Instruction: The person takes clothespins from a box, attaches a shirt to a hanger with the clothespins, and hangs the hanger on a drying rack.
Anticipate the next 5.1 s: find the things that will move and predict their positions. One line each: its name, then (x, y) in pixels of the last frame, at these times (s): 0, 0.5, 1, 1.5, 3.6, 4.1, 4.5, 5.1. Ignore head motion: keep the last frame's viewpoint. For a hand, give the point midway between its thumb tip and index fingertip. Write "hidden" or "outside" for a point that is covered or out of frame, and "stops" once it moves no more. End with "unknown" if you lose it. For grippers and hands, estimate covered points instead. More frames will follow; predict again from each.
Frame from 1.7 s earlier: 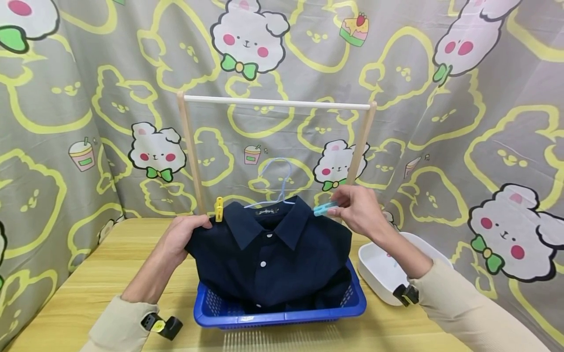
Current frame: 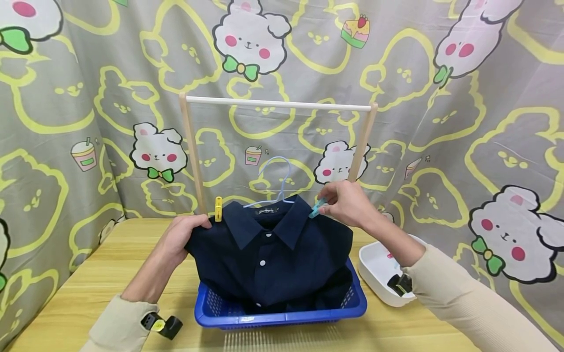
navy button-up shirt: (268, 257) (268, 256) (267, 256) (267, 256) (274, 253) (276, 253) (277, 253) (281, 250)
light blue wire hanger: (279, 191) (279, 189) (278, 189) (278, 189) (279, 182) (282, 182) (282, 181) (286, 178)
turquoise clothespin: (318, 208) (319, 206) (318, 205) (316, 205) (324, 201) (329, 204) (329, 203) (335, 201)
yellow clothespin: (218, 208) (218, 208) (216, 208) (216, 208) (222, 201) (227, 199) (227, 198) (234, 193)
left hand: (207, 226) (207, 225) (206, 225) (206, 227) (215, 219) (216, 219) (215, 219) (211, 209)
right hand: (320, 207) (323, 204) (331, 214) (331, 224) (331, 223) (336, 227) (338, 227) (342, 225)

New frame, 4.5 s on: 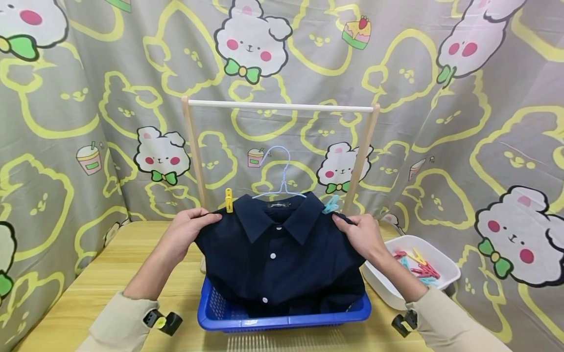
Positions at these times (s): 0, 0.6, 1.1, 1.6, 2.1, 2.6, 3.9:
yellow clothespin: (229, 200) (236, 195) (241, 194) (239, 197) (237, 202) (234, 203) (238, 196)
left hand: (216, 221) (213, 211) (191, 182) (190, 153) (199, 153) (199, 156) (198, 159)
right hand: (341, 229) (345, 227) (352, 228) (351, 229) (344, 228) (340, 223) (347, 221)

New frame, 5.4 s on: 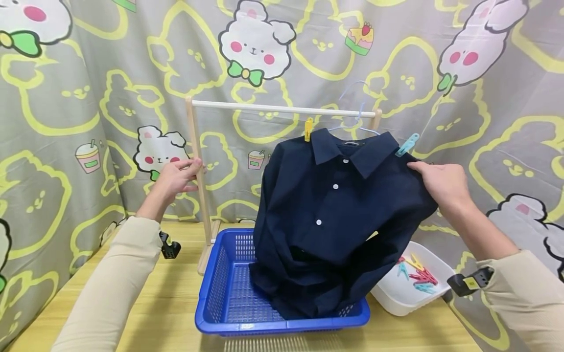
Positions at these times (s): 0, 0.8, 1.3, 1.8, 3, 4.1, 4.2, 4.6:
navy button-up shirt: (335, 215) hidden hidden hidden (338, 231) stops
light blue wire hanger: (359, 119) hidden hidden hidden (365, 146) stops
turquoise clothespin: (407, 146) hidden hidden hidden (406, 175) stops
yellow clothespin: (308, 129) hidden hidden hidden (318, 149) stops
left hand: (200, 161) (200, 161) (200, 161) (201, 161) (201, 160) (212, 237) (215, 242) (221, 248)

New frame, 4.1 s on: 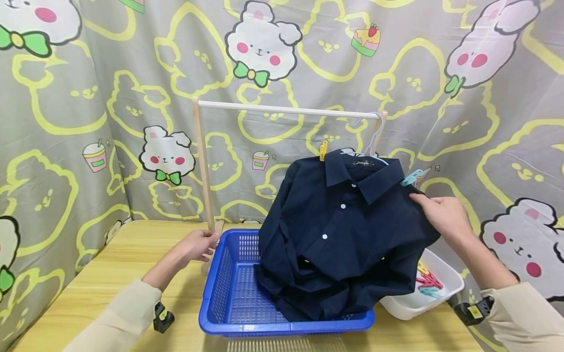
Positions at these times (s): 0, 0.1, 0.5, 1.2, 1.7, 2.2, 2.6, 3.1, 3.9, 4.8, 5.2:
navy button-up shirt: (342, 233) (342, 233) (342, 233) (341, 232) (341, 232) (342, 232) (342, 233) (342, 233) (342, 233) (347, 235) (353, 236)
left hand: (216, 237) (219, 242) (225, 249) stops
right hand: (420, 208) (420, 209) (422, 210) (417, 204) (416, 203) (420, 194) (418, 190) (359, 209) (276, 244) (280, 285) (300, 295)

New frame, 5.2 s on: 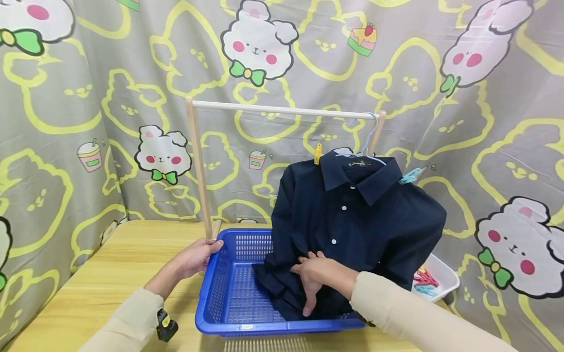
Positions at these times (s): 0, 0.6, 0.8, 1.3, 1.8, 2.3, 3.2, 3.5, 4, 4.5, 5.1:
navy button-up shirt: (350, 235) (352, 235) (352, 236) (352, 237) (353, 237) (354, 237) (354, 235) (354, 235) (359, 234) (357, 230) (362, 234)
blue plastic basket: (278, 282) (278, 282) (278, 282) (278, 282) (278, 282) (278, 282) (278, 283) (279, 283) (272, 283) (251, 279) (222, 276)
left hand: (224, 249) (222, 249) (222, 249) (222, 249) (222, 249) (223, 249) (224, 248) (221, 249) (213, 248) (193, 243) (160, 242)
right hand: (297, 294) (308, 287) (308, 288) (306, 290) (304, 287) (304, 285) (309, 273) (314, 261) (321, 237) (341, 220) (352, 222)

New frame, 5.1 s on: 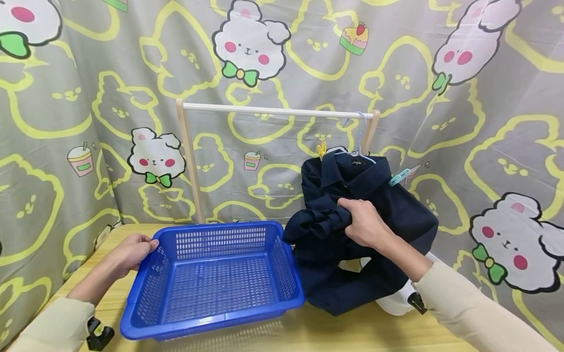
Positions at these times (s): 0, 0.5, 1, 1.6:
right hand: (347, 221) (347, 239) (326, 261) (310, 283)

